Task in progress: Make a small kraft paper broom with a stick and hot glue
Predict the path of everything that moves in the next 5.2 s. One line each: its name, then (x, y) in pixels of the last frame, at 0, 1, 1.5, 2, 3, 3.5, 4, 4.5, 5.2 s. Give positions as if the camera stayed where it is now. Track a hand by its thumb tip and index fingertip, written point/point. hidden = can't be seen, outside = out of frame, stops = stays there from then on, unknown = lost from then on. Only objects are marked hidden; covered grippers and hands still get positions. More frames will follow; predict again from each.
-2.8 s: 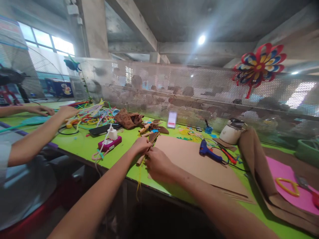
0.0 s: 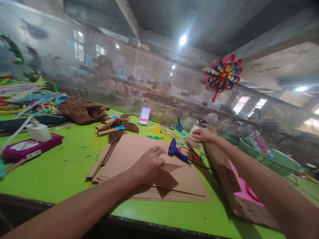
small kraft paper piece: (169, 167) (170, 174) (171, 174) (171, 175) (167, 155) (163, 176) (163, 175) (164, 182) (164, 180)
left hand: (160, 166)/(162, 167) (159, 174)/(161, 175) (160, 174)/(162, 176) (159, 174)/(161, 176) (163, 160)/(164, 159) (167, 164)/(160, 167) unknown
right hand: (192, 138)/(192, 139) (195, 143)/(193, 146) (193, 143)/(191, 144) unknown

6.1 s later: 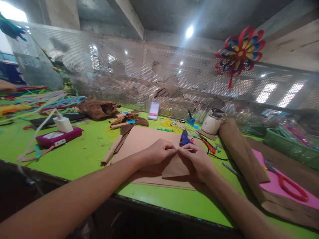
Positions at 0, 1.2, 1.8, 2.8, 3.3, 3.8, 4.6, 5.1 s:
small kraft paper piece: (177, 166) (180, 161) (182, 161) (178, 163) (174, 148) (176, 146) (176, 157) (177, 159)
left hand: (179, 152)/(174, 159) (176, 152)/(169, 157) (176, 155)/(170, 159) (173, 155)/(171, 158) (169, 141)/(170, 144) (172, 147)/(172, 148) (174, 166)/(172, 166) (172, 163)/(170, 163)
right hand: (180, 150)/(181, 152) (184, 148)/(185, 150) (194, 142)/(195, 144) (185, 148)/(184, 152) (183, 144)/(178, 146) (187, 156)/(183, 157) (179, 166)/(178, 171) (182, 165)/(182, 169)

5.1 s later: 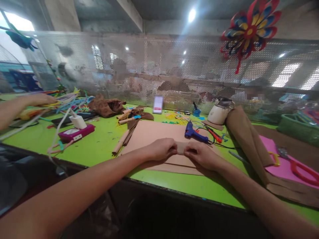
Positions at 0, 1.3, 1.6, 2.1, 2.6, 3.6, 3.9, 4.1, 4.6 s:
left hand: (176, 152)/(174, 152) (173, 153)/(172, 152) (174, 152)/(176, 153) (177, 155)/(179, 155) (178, 154)/(180, 154) (174, 154)/(172, 157) (173, 156)/(170, 159) (168, 157)/(164, 161) (168, 155)/(165, 155)
right hand: (186, 153)/(186, 156) (188, 154)/(189, 155) (188, 154)/(189, 156) (189, 155)/(187, 155) (187, 157)/(182, 156) (193, 158)/(185, 157) (195, 158)/(187, 159) (199, 158)/(192, 161) (189, 157)/(192, 158)

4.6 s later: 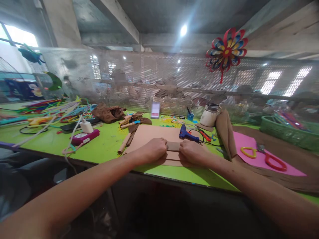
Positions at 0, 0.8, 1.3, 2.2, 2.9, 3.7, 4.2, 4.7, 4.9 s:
small kraft paper piece: (173, 147) (174, 150) (172, 156) (171, 158) (171, 156) stops
left hand: (165, 153)/(163, 153) (168, 144)/(169, 146) (171, 149)/(170, 150) (168, 151)/(170, 153) (162, 152)/(166, 153) (165, 156)/(164, 155) (174, 143)/(168, 150) (175, 150)/(170, 154) (175, 149)/(174, 152)
right hand: (182, 154)/(185, 155) (180, 144)/(181, 148) (174, 148)/(174, 150) (174, 151)/(174, 154) (178, 151)/(179, 154) (181, 155)/(184, 156) (185, 152)/(186, 156) (184, 151)/(183, 152) (180, 146)/(180, 150)

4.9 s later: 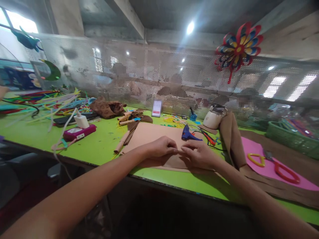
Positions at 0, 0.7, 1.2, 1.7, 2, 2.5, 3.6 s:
small kraft paper piece: (176, 160) (177, 159) (177, 148) (173, 152) stops
left hand: (179, 152)/(176, 155) (177, 152)/(174, 154) (169, 140)/(169, 143) (165, 156)/(163, 157) (169, 155)/(166, 157) (167, 154)/(166, 155) (165, 155)/(167, 156)
right hand: (184, 149)/(183, 153) (184, 151)/(187, 155) (189, 145)/(187, 148) (184, 158)/(186, 162) (179, 159)/(179, 163) (180, 155)/(180, 158) (181, 157)/(180, 156)

